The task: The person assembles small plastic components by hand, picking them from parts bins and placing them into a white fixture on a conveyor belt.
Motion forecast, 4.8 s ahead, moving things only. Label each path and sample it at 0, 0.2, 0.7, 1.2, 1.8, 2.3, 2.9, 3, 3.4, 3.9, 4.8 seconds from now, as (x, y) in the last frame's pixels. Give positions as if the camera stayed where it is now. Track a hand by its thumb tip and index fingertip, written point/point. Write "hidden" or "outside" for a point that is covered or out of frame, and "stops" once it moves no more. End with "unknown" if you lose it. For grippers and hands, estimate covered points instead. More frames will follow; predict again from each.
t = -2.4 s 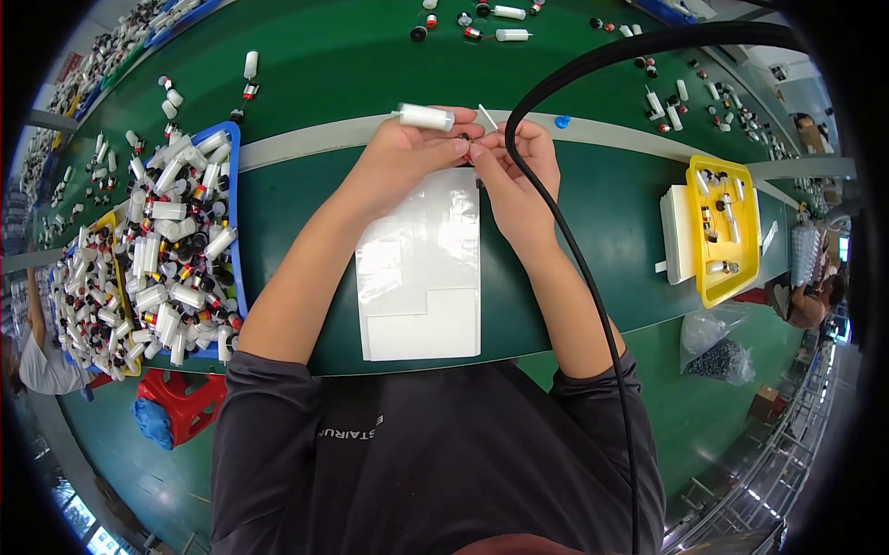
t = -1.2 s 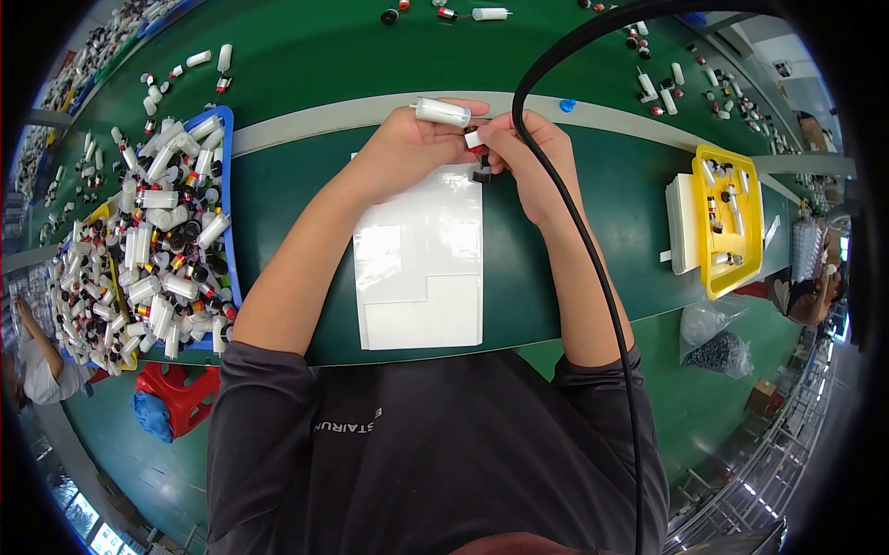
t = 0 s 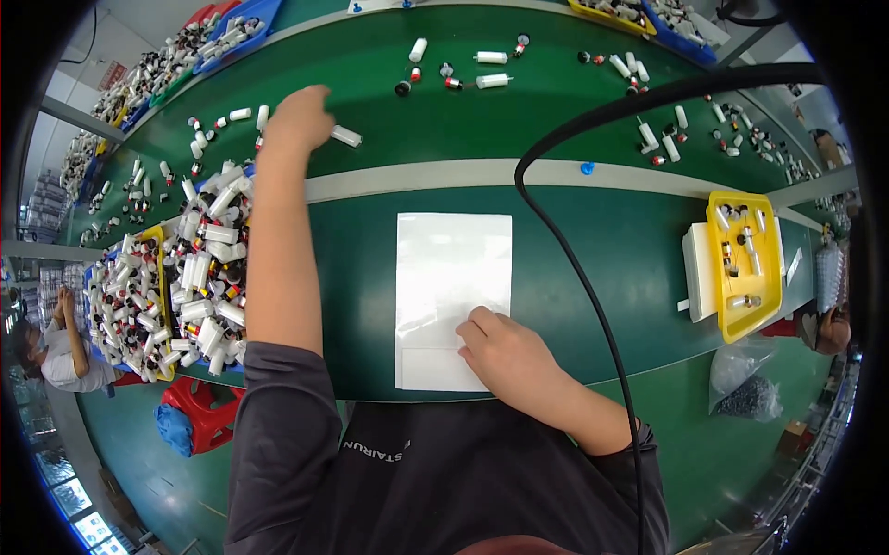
white cylinder with wired capacitor: (344, 136) (318, 122) stops
white cylinder with wired capacitor: (417, 50) (417, 50) (398, 66) (479, 121) (461, 129) (454, 140) (467, 159) (472, 161) (473, 183) (460, 198) (301, 127)
white cylinder with wired capacitor: (492, 80) (492, 80) (492, 80) (492, 80) (492, 80) (492, 80) (492, 80) (492, 80) (492, 80) (492, 80) (388, 86)
small white label: hidden hidden (505, 257) (519, 174) (525, 172) (526, 169) (513, 193) (508, 195) (505, 193) (510, 200) hidden
left hand: (327, 110)/(325, 90) (414, 75)/(382, 63) (388, 66)/(401, 63) (482, 162)/(494, 143) (492, 179)/(495, 140) (490, 176)/(493, 145) (498, 187)/(507, 160) (500, 191)/(511, 162) (503, 199)/(512, 169) (505, 202)/(519, 171) (390, 90)/(378, 75)
right hand: (470, 352)/(470, 337) (469, 351)/(473, 334) (485, 286)/(513, 256) (496, 197)/(530, 175) (498, 196)/(532, 173) (504, 196)/(535, 174) (527, 187)/(527, 183) (522, 187)/(523, 186) (516, 187)/(514, 185) (520, 185)/(521, 182) (476, 354)/(471, 325)

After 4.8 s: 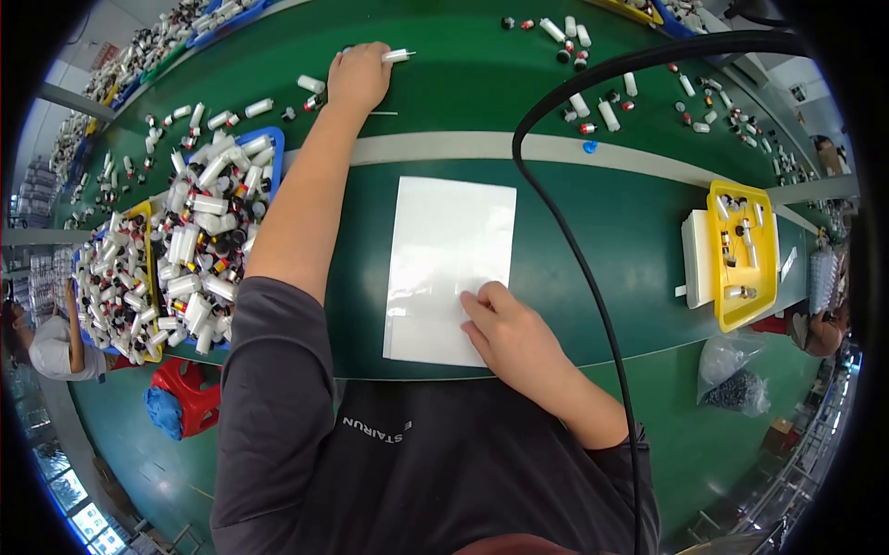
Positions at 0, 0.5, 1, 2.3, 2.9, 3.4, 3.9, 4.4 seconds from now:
white cylinder with wired capacitor: (394, 57) (448, 56) (472, 111) (507, 127) (514, 134) (522, 132) (528, 157) (313, 80)
small white label: hidden hidden (512, 153) (525, 177) (514, 177) (514, 175) hidden hidden
left hand: (395, 62)/(383, 47) (426, 65)/(467, 68) (455, 117)/(497, 117) (514, 179)/(526, 138) (510, 185)/(527, 144) (511, 177)/(523, 143) (516, 189)/(531, 158) (302, 85)/(309, 65)
right hand: (475, 331)/(471, 301) (478, 329)/(485, 306) (500, 197)/(524, 166) (538, 170)/(536, 167) (527, 168)/(526, 166) (526, 166)/(524, 165) (538, 168)/(527, 150) (499, 321)/(496, 312)

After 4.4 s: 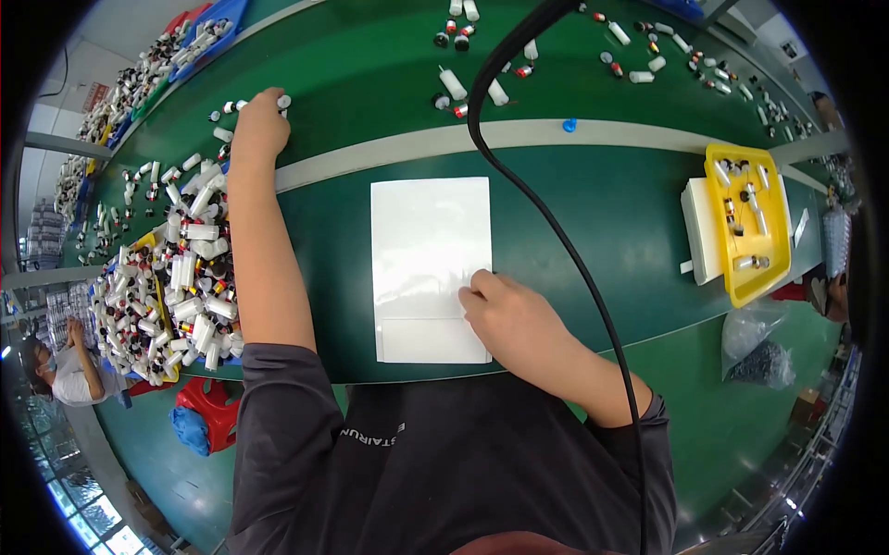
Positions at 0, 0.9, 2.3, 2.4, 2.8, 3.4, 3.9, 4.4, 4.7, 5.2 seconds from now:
white cylinder with wired capacitor: (282, 103) (225, 135) stops
white cylinder with wired capacitor: (453, 83) (378, 76) (476, 93) (476, 93) (472, 91) (477, 107) (509, 124) (495, 124) (483, 127) (458, 122)
small white label: hidden hidden (516, 109) (518, 110) (506, 120) (500, 130) (510, 132) (483, 141) (471, 152) (497, 162)
left hand: (275, 108)/(279, 87) (402, 84)/(407, 72) (468, 135)/(467, 98) (466, 135)/(466, 97) (466, 138)/(465, 94) (468, 145)/(476, 106) (486, 169)/(504, 133) (488, 179)/(510, 150) (496, 186)/(510, 158) (480, 171)/(497, 128)
right hand: (488, 317)/(484, 308) (480, 313)/(482, 289) (485, 153)/(520, 120) (489, 152)/(523, 119) (487, 160)/(517, 128) (497, 161)/(513, 134) (529, 129)/(521, 124) (496, 143)/(496, 140) (484, 154)/(487, 151) (515, 155)/(517, 161)

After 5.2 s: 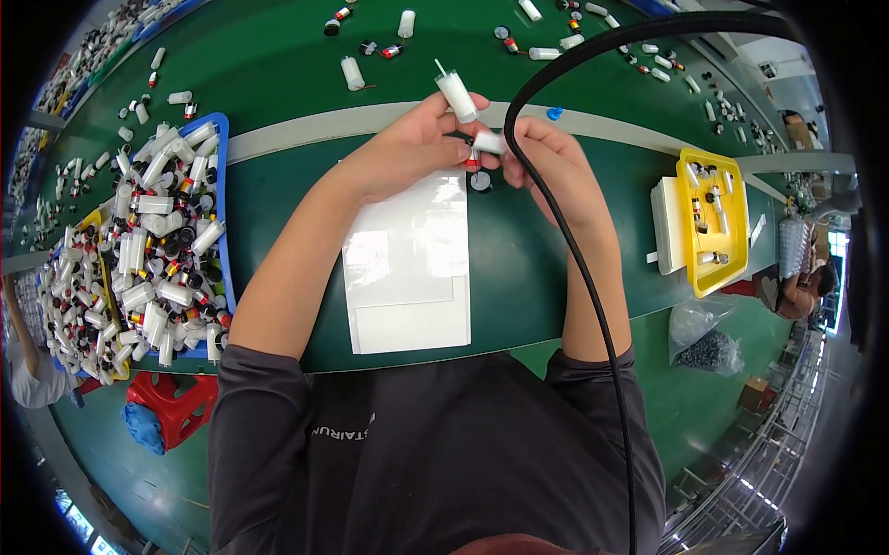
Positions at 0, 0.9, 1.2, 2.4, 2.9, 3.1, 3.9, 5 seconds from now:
white cylinder with wired capacitor: (457, 96) (469, 110) (454, 105) (219, 58) stops
white cylinder with wired capacitor: (406, 24) (406, 24) (406, 24) (406, 24) (357, 19) outside (436, 48) (338, 68)
small white label: (489, 142) (476, 155) hidden hidden hidden hidden hidden hidden
left hand: (469, 150)/(489, 108) (467, 157)/(493, 117) (470, 153)/(490, 113) (290, 34)/(280, 26) (333, 38)/(323, 40) (306, 16)/(311, 26) (384, 53)/(415, 42) (391, 81)/(416, 72)
right hand: (509, 137)/(509, 143) (485, 147)/(491, 159) (483, 145)/(493, 153) (450, 305)/(446, 279) (455, 283)/(458, 251) (400, 178)/(409, 138) (725, 200)/(741, 200) (483, 304)/(490, 292)

